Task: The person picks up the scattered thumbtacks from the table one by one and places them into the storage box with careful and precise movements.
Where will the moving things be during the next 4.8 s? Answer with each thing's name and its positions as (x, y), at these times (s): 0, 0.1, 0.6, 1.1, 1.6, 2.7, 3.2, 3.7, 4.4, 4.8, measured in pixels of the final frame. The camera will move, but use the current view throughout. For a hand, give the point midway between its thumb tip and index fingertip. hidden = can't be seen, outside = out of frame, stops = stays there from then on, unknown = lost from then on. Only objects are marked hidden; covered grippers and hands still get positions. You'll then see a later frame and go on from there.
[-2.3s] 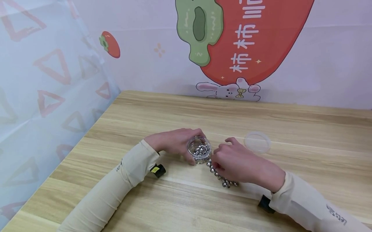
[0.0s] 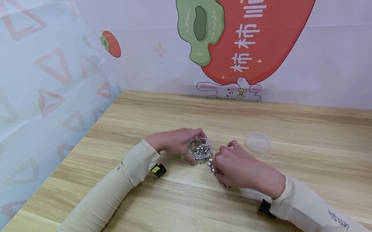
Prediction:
silver thumbtack: hidden hidden (215, 167) (206, 144) hidden hidden hidden hidden hidden hidden
silver thumbtack: hidden hidden hidden hidden hidden (211, 168) (198, 145) hidden hidden hidden
right hand: (217, 176) (217, 176) (216, 171) (205, 148) (199, 142) (213, 171) (197, 150) (191, 151) (220, 167) (224, 175)

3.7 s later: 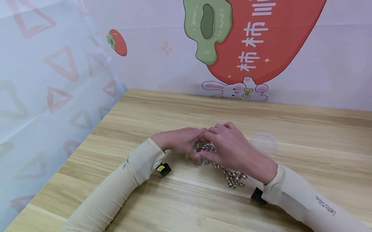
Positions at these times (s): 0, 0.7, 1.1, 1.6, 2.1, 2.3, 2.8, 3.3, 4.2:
silver thumbtack: hidden hidden (231, 171) (217, 151) hidden hidden hidden hidden hidden
silver thumbtack: hidden hidden hidden hidden hidden hidden hidden (237, 168) (208, 145)
right hand: (197, 150) (226, 166) (230, 175) (215, 155) (197, 144) (196, 144) (207, 152) (234, 170) (207, 149)

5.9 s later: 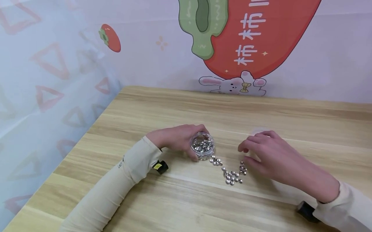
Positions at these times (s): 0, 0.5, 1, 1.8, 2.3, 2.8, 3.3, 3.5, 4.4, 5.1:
silver thumbtack: (242, 162) (242, 165) (223, 151) hidden hidden hidden hidden hidden hidden hidden
silver thumbtack: hidden hidden hidden hidden hidden (229, 156) (228, 156) (224, 149) hidden hidden
right hand: (240, 158) (243, 168) (222, 155) (197, 133) (211, 142) (223, 156) (224, 157) (220, 151) (196, 141) unknown

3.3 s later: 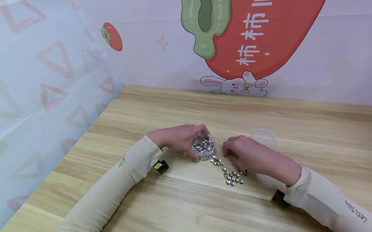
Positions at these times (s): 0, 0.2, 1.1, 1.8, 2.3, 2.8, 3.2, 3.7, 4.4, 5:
silver thumbtack: (229, 156) (225, 149) hidden hidden hidden hidden hidden hidden hidden hidden
silver thumbtack: hidden hidden (245, 170) (245, 170) (245, 170) (245, 170) (246, 170) (245, 170) (216, 143) hidden
right hand: (225, 157) (221, 152) (198, 141) unknown

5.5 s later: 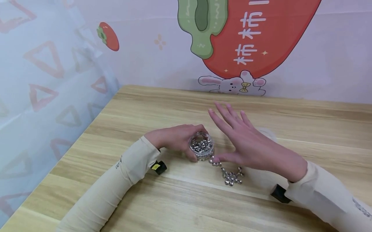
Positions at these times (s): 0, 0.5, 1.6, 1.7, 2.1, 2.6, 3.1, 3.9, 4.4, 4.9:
silver thumbtack: (239, 168) (239, 168) (221, 152) (208, 143) hidden hidden hidden hidden hidden hidden
silver thumbtack: hidden hidden hidden (242, 174) (242, 174) (242, 174) (242, 174) (242, 174) (241, 173) (208, 140)
right hand: (209, 138) (229, 159) (214, 153) (205, 147) (193, 138) (192, 139) (217, 156) (238, 177) (238, 176) (206, 144)

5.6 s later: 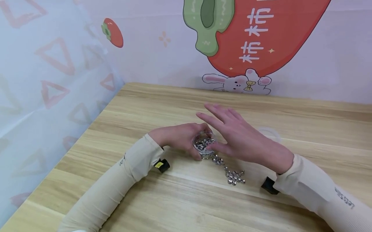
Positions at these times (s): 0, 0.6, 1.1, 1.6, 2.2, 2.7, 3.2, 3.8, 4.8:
silver thumbtack: (242, 172) (242, 172) (242, 172) (243, 171) (243, 172) (212, 140) hidden hidden hidden
right hand: (200, 135) (217, 145) (236, 162) (237, 172) (236, 171) (205, 142) (199, 138) (233, 159) (238, 173)

